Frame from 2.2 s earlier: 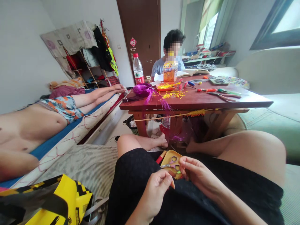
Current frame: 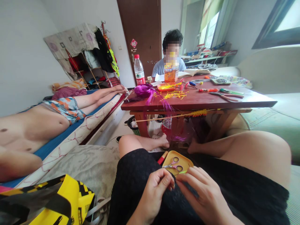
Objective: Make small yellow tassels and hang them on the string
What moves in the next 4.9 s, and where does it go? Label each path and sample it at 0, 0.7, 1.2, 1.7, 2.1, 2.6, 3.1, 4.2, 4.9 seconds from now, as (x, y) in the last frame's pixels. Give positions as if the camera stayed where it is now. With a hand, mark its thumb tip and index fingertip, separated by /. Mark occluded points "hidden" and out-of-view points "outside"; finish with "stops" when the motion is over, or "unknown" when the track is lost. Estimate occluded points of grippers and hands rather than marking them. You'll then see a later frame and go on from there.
small yellow tassel: (174, 178) (175, 177) (174, 178) (172, 177) (172, 171) (174, 175) (174, 178) stops
left hand: (172, 174)/(173, 186) (174, 175)/(174, 187) (176, 175)/(175, 187) (172, 172)/(173, 188) (165, 173)/(166, 163) (170, 175)/(172, 180) (169, 178)/(174, 186) stops
right hand: (180, 178)/(177, 184) (181, 178)/(178, 186) (179, 178)/(177, 185) (177, 176)/(175, 184) (177, 174)/(176, 178) (180, 178)/(180, 183) (179, 182)/(178, 182) (180, 181)/(180, 186) (178, 183)/(177, 181)

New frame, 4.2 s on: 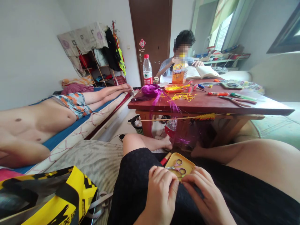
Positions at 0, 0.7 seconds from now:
right hand: (185, 182)/(185, 187) (183, 184)/(182, 181)

